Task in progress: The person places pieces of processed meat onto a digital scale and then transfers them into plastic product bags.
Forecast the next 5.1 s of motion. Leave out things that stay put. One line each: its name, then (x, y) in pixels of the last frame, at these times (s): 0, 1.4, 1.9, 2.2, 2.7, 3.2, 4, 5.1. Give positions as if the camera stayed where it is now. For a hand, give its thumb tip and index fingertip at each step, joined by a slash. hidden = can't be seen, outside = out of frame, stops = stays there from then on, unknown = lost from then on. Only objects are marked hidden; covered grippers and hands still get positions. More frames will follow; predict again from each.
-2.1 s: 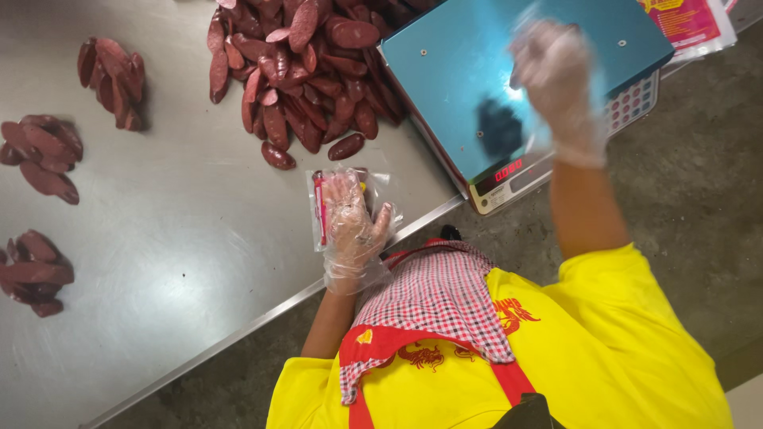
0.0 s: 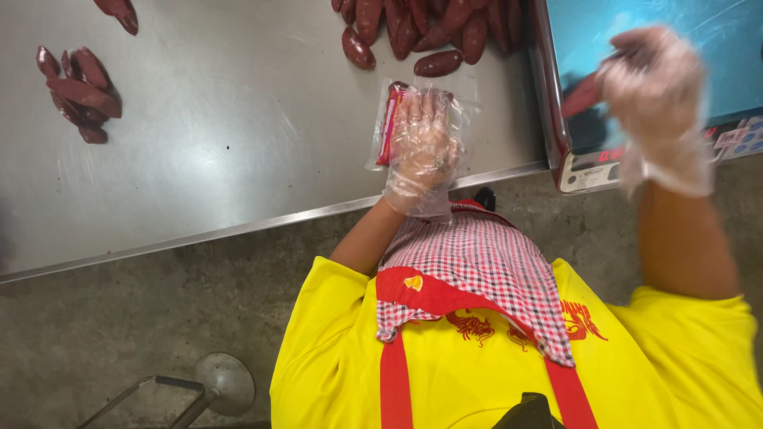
pink and yellow plastic product bag: (420, 126) (422, 128) (412, 112) (411, 116) (409, 117) (421, 159) (420, 212) (399, 379)
few dark red sausage slices: (596, 86) hidden (475, 135) hidden hidden hidden hidden hidden
left hand: (451, 139)/(437, 96) (449, 152)/(416, 99) (449, 129)/(438, 96) (449, 129)/(438, 96) (450, 126)/(449, 98) (416, 123)/(418, 104) (302, 266)/(316, 240) (395, 390)/(391, 374)

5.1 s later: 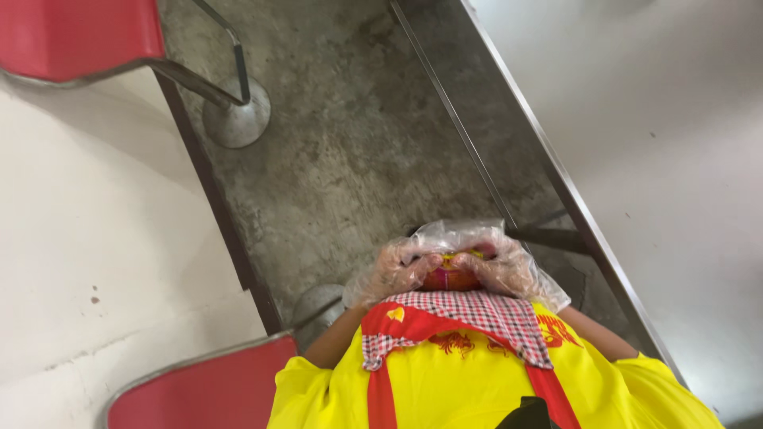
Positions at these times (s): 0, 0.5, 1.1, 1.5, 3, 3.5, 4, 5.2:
pink and yellow plastic product bag: (453, 260) (405, 261) (450, 179) outside hidden hidden hidden hidden
oval sausage slice: hidden hidden hidden hidden hidden (757, 278) (746, 298) hidden
oval sausage slice: hidden hidden hidden hidden hidden (758, 329) (750, 309) hidden
left hand: (440, 259)/(446, 249) (379, 240)/(389, 238) (428, 187)/(431, 166) outside (597, 315)/(610, 324) outside outside outside
right hand: (458, 259)/(455, 244) (416, 233)/(406, 216) (473, 195)/(473, 164) outside (619, 339)/(616, 332) (759, 344)/outside outside outside

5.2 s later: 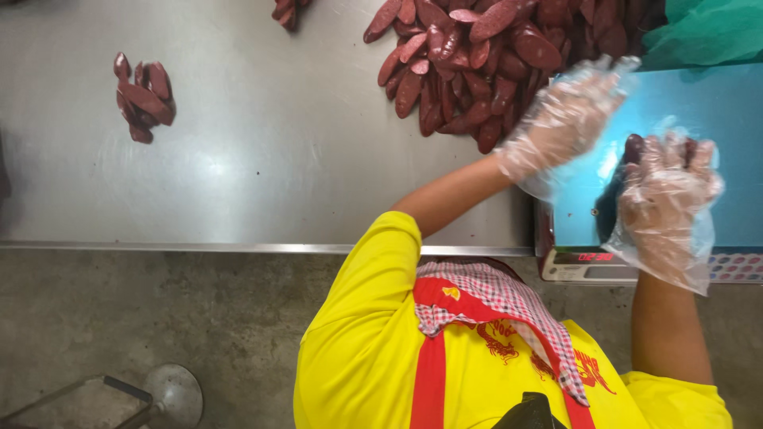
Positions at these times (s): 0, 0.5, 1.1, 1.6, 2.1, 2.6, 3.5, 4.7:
bunch of sausage slices: (653, 161) (688, 193) (688, 193) (688, 193) (688, 193) (688, 193) (677, 178) (704, 187)
left hand: (596, 117)/(622, 86) (457, 66)/(454, 38) (453, 144)/(455, 112) (400, 100)/(402, 85) (423, 126)/(429, 111) (442, 134)/(447, 121) (673, 122)/(677, 95) (408, 163)/(413, 140)
right hand: (628, 168)/(643, 149) (513, 42)/outside (465, 148)/(476, 122) (549, 138)/(562, 123) (491, 166)/(507, 132) (497, 185)/(513, 149) (733, 174)/(706, 176) (489, 170)/(491, 117)

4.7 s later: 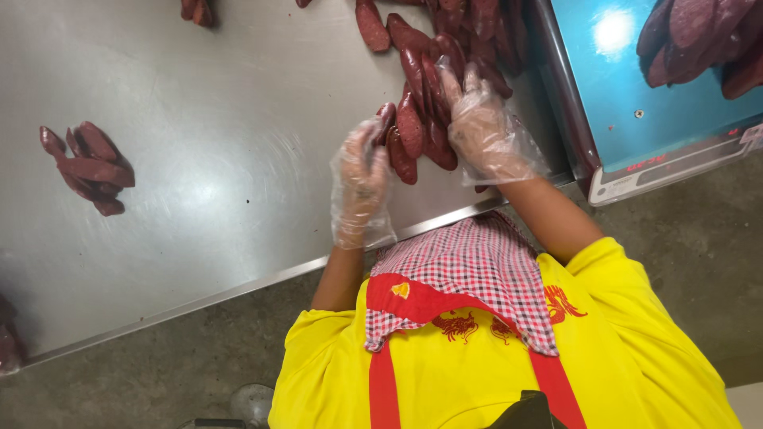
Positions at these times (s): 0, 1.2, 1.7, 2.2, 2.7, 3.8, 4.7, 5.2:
bunch of sausage slices: (701, 42) (701, 42) (701, 42) (574, 36) (415, 72) (131, 180) (151, 83) (151, 83)
left hand: (379, 149)/(374, 123) (463, 126)/(494, 95) (447, 97)/(463, 69) (528, 20)/outside (383, 66)/(396, 33) (109, 172)/(94, 167) (398, 171)/(378, 146) (398, 165)/(394, 152)
right hand: (464, 118)/(442, 63) (493, 180)/(500, 152) (648, 123)/(677, 106) (565, 43)/outside (391, 86)/(394, 26) (58, 185)/(52, 155) (444, 177)/(441, 153) (489, 181)/(487, 163)

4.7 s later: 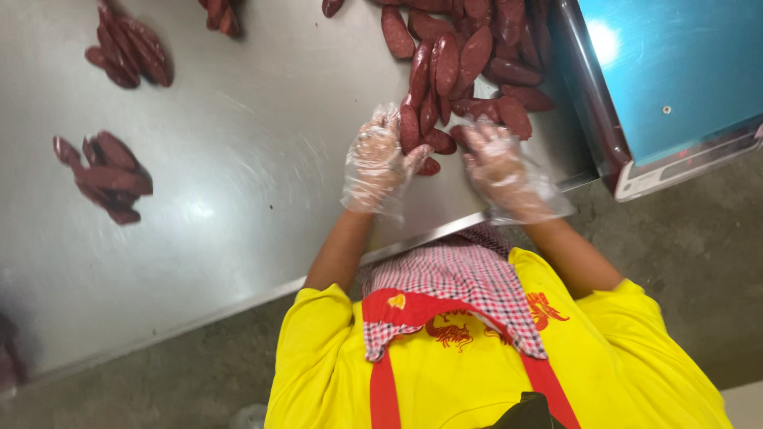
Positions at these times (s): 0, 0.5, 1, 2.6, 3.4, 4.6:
handful of sausage slices: hidden (435, 143) (420, 128) outside stops
left hand: (424, 143)/(402, 119) (419, 143)/(415, 130) (403, 123)/(388, 111) outside/(544, 7) (495, 165)/(496, 138) (474, 131)/(476, 115)
right hand: (469, 151)/(466, 125) (518, 150)/(515, 132) (536, 158)/(526, 135) (537, 139)/(542, 118) (657, 93)/(665, 71) (500, 178)/(491, 159)

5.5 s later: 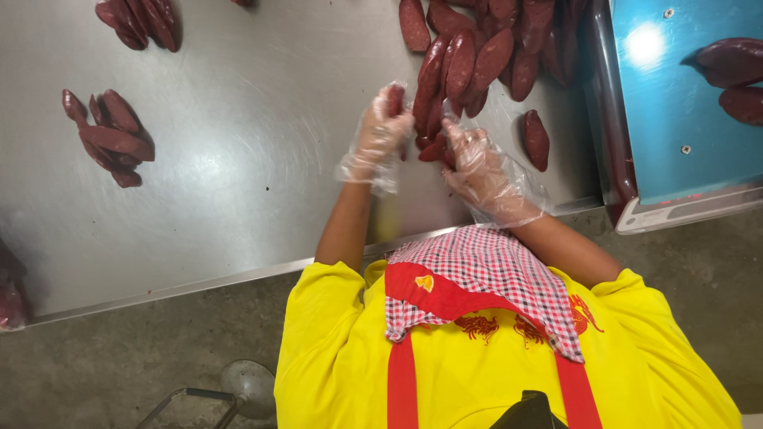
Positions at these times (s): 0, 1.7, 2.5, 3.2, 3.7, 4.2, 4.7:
handful of sausage slices: (732, 74) hidden outside stops
long sausage slice: hidden hidden hidden outside outside outside (553, 201)
dark red sausage slice: hidden hidden (463, 159) (494, 178) (451, 157) (439, 148) (448, 142)
wide speckled sausage slice: hidden hidden (756, 37) outside stops
left hand: (406, 116)/(402, 93) (472, 83)/(455, 45) (664, 12)/outside (503, 76)/(513, 62) (470, 146)/(467, 134) (453, 138)/(451, 130) (461, 125)/(459, 117)

